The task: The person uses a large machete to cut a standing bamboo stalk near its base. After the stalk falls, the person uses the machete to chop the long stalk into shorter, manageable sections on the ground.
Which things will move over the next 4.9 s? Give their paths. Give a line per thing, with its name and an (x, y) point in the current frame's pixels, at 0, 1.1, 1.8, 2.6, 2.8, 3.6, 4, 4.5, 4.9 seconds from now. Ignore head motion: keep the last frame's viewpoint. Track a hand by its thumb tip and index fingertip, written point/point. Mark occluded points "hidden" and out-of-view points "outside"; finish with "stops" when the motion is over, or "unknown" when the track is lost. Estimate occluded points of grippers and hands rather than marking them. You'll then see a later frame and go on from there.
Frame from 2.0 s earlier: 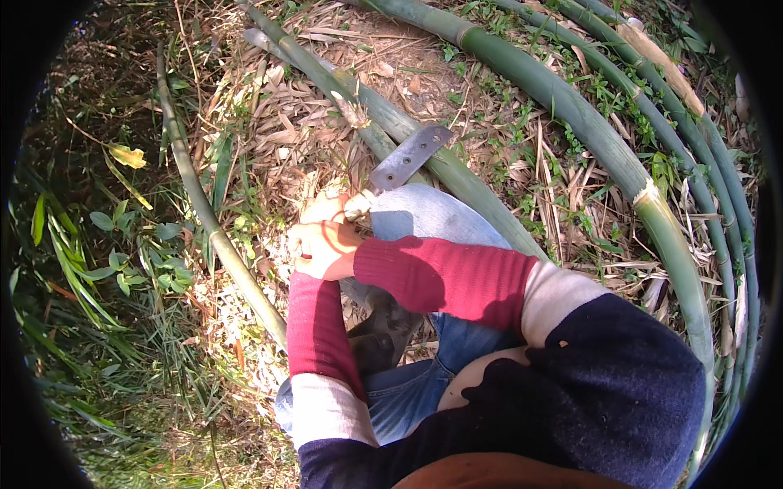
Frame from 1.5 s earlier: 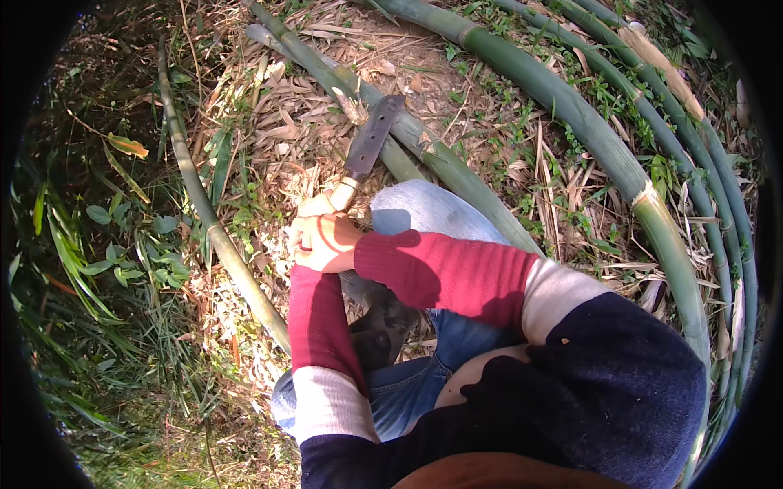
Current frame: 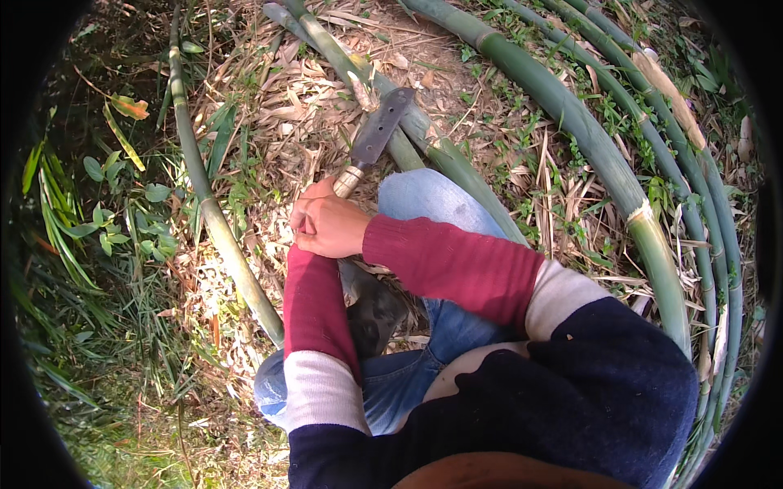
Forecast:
machete with perforated blade and wooden handle: (373, 141) (385, 117) (408, 101) (447, 162) (412, 109) (403, 142) (408, 164) (407, 109) (416, 108)
left hand: (337, 203)/(333, 195) (369, 188)/(356, 173) (289, 278)/(272, 240) (371, 346)/(369, 302) (367, 343)/(368, 305) (385, 327)/(393, 297) (384, 327)/(392, 300) (379, 330)/(385, 305) (376, 332)/(382, 304)
right hand: (301, 239)/(303, 225) (395, 99)/(415, 89) (447, 135)/(456, 109) (469, 132)/(454, 123) (455, 104)/(450, 92) (445, 137)/(440, 126) (439, 139)/(436, 130) (446, 110)/(443, 101) (453, 106)/(448, 95)

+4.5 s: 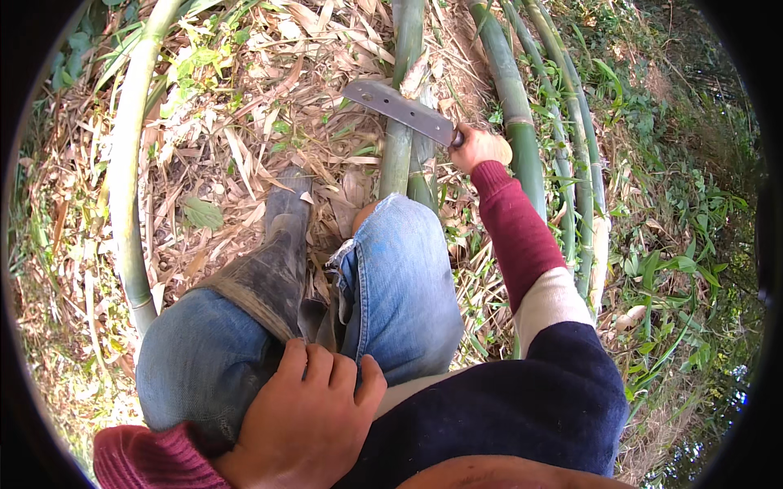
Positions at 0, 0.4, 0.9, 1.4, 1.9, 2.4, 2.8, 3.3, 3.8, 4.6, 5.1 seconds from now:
machete with perforated blade and wooden handle: (416, 117) (420, 120) (408, 167) (420, 120) (401, 137) (403, 150) (411, 119) (398, 145) (415, 118) (401, 120) (410, 159)
left hand: (353, 400)/(360, 367) (350, 402)/(357, 365) (353, 396)/(359, 361) (367, 398)/(373, 358) (363, 397)/(365, 361) (360, 401)/(363, 354) (348, 395)/(360, 346) (346, 390)/(360, 347) (367, 406)/(379, 355) (370, 409)/(380, 358) (356, 404)/(374, 358)
right hand: (449, 149)/(452, 139) (454, 148)/(456, 135) (454, 167)/(453, 154) (456, 147)/(459, 135) (440, 164)/(445, 149) (447, 151)/(448, 138) (444, 147)/(445, 134) (441, 166)/(442, 151) (451, 153)/(452, 140) (434, 162)/(438, 148) (456, 158)/(456, 142)

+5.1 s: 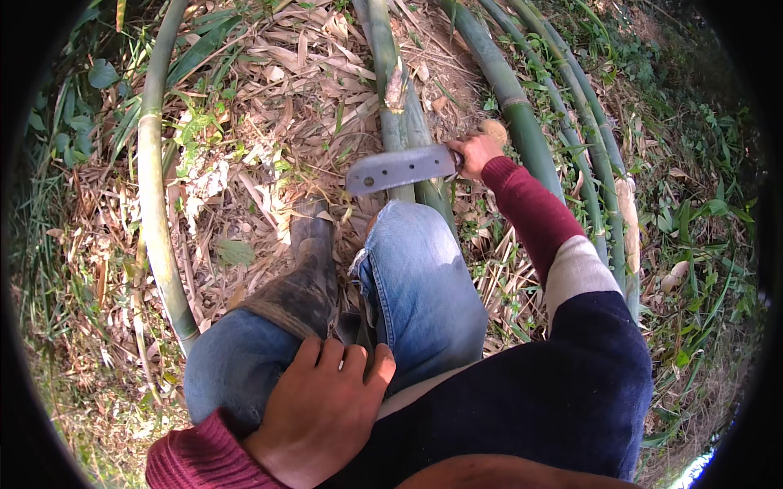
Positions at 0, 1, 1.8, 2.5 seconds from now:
machete with perforated blade and wooden handle: (416, 165) (413, 148) (404, 132) (395, 137)
right hand: (459, 153)/(455, 138) (458, 153)/(454, 141) (445, 158)/(445, 147) (440, 164)/(442, 154)

